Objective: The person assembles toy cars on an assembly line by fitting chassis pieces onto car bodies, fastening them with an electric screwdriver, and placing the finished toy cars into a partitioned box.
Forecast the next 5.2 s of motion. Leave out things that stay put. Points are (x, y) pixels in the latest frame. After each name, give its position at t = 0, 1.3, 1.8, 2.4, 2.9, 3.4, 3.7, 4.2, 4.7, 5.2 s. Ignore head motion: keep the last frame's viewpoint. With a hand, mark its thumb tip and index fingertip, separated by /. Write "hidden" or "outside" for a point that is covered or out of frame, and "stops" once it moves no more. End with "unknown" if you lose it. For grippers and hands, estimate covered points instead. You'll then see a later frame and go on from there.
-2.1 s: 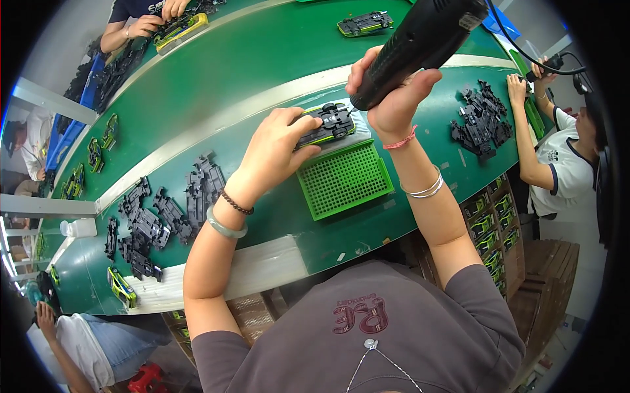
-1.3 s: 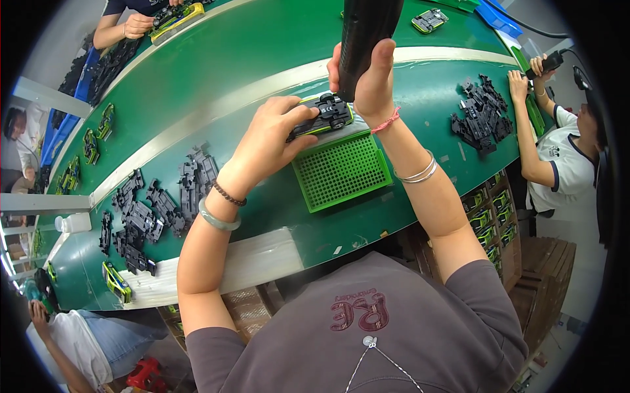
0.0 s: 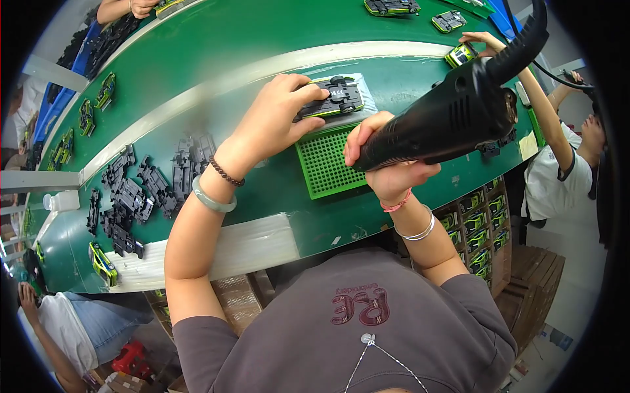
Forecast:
black electric screwdriver: (438, 120) (287, 21) (218, 20) (443, 58) (471, 77) (473, 74) (479, 78) (473, 87) (450, 88) (454, 80)
lime green toy car: (327, 100) (316, 105) (320, 98) (310, 103) (163, 69) (198, 64) (284, 27) (362, 20) (99, 158) (172, 292)
left hand: (318, 121)/(324, 94) (283, 134)/(279, 93) (269, 133)/(259, 96) (270, 128)/(269, 92) (156, 61)/(152, 42) (214, 50)/(203, 39) (270, 2)/outside (356, 23)/(360, 12) (103, 178)/(91, 158) (156, 287)/(160, 285)
right hand: (458, 171)/(362, 136) (308, 39)/(259, 76) (240, 59)/(256, 79) (456, 105)/(403, 58) (508, 58)/(470, 35) (505, 56)/(469, 41) (510, 61)/(475, 43) (515, 77)/(474, 48) (510, 69)/(474, 43) (509, 58)/(476, 39)

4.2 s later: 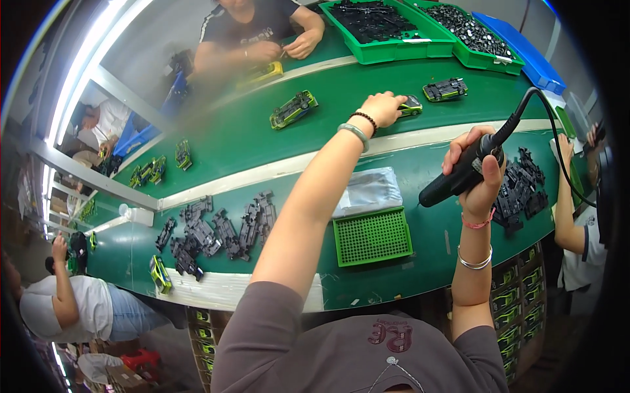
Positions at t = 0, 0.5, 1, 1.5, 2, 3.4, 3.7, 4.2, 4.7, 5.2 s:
black electric screwdriver: (461, 175) (463, 172) (467, 163) (458, 168) (452, 178) (464, 169) (465, 171) (457, 172) stops
lime green toy car: (402, 107) (185, 199) (212, 319) hidden hidden hidden hidden hidden hidden hidden
lime green toy car: (183, 154) (183, 154) (183, 154) (183, 154) (183, 154) (314, 163) (358, 186) (356, 188) stops
left hand: (396, 112)/(400, 99) (185, 214)/(178, 196) (199, 310)/(203, 310) (184, 309)/(183, 308) (147, 217)/(129, 218) (303, 180)/(300, 157) (349, 199)/(347, 176) (346, 205)/(344, 177) (247, 213)/(239, 215) (274, 221)/(279, 210)
right hand: (494, 157)/(467, 135) (511, 140)/(482, 123) (510, 130)/(483, 117) (504, 136)/(477, 120) (495, 163)/(468, 134) (500, 153)/(469, 131) (499, 150)/(470, 129) (499, 150)/(468, 129) (508, 154)/(472, 128) unknown

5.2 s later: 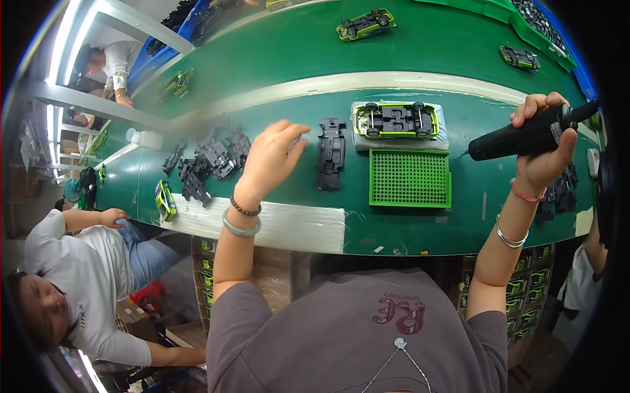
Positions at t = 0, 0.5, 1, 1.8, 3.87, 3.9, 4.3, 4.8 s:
black electric screwdriver: (520, 136) (521, 136) (523, 134) (530, 135) (539, 144) (538, 148) (482, 146) (467, 128)
black chassis plate: (331, 153) (332, 162) (359, 99) (404, 120) stops
left hand: (299, 143)/(307, 131) (314, 146)/(324, 134) (335, 117)/(330, 106) (390, 131)/(399, 113) (393, 139)/(411, 122) (392, 139)/(411, 122) unknown

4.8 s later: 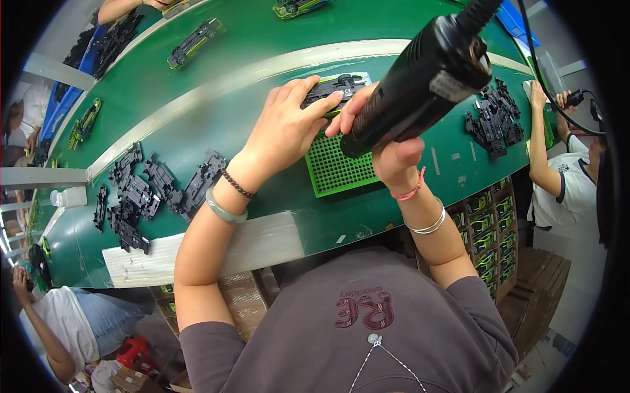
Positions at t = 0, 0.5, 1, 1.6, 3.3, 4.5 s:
black electric screwdriver: (415, 88) (403, 86) (458, 27) (400, 21) (429, 97) (307, 8)
black chassis plate: (331, 93) (329, 92) (334, 94) (334, 95) hidden (318, 102)
right hand: (434, 162)/(351, 105) (414, 150)/(347, 120) (495, 66)/(400, 25) (429, 21)/(366, 35) (448, 165)/(362, 111) (336, 24)/(272, 42)

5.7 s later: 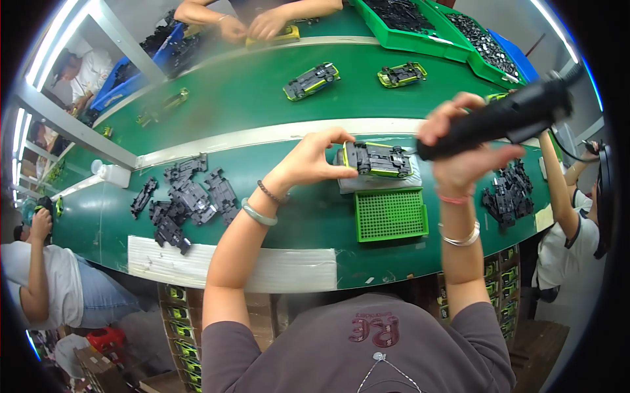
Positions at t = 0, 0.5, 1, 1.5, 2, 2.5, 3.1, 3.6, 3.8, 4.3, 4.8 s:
black electric screwdriver: (494, 120) (484, 168) (479, 169) (486, 162) (485, 158) (489, 161) (493, 182) (490, 174) (485, 163) (480, 156) (475, 153)
lime green toy car: (376, 160) (199, 119) (273, 69) (174, 135) (223, 387) (226, 373) (225, 375) (225, 375) (225, 375) (225, 375) hidden
black chassis plate: (376, 159) (194, 120) hidden hidden hidden hidden hidden hidden hidden hidden hidden
left hand: (352, 173)/(351, 142) (214, 106)/(206, 102) (274, 69)/(274, 60) (166, 150)/(170, 127) (205, 378)/(198, 380) (218, 369)/(216, 372) (280, 307)/(279, 311) (281, 314)/(278, 319) (283, 326)/(279, 331) (293, 322)/(293, 324) (369, 262)/(373, 256)
right hand: (520, 159)/(450, 101) (474, 182)/(464, 164) (447, 173)/(454, 166) (457, 164)/(460, 161) (462, 152)/(458, 154) (461, 162)/(458, 156) (467, 176)/(476, 173) (458, 170)/(459, 174) (454, 164)/(456, 163) stops

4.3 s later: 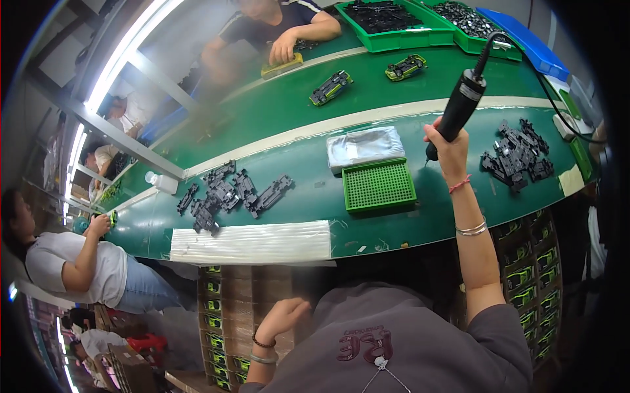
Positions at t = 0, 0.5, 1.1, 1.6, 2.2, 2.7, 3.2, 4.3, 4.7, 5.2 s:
black electric screwdriver: (456, 113) (447, 110) (445, 116) (448, 117) (459, 120) (452, 124) (460, 145) (460, 134) (408, 80) (389, 86)
lime green toy car: (331, 87) (331, 87) (331, 87) (338, 86) (362, 146) stops
left hand: (306, 307)/(308, 312) (337, 216)/(341, 212) (339, 114)/(334, 99) (336, 99)/(330, 85) (349, 163)/(351, 141) stops
right hand: (426, 128)/(433, 127) (422, 125)/(432, 122) (424, 131)/(426, 132) (425, 133)/(428, 130) (458, 143)/(432, 132) (483, 161)/(411, 140) (483, 185)/(417, 156) (484, 171)/(418, 146) (436, 88)/(386, 90) (402, 81)/(374, 101)

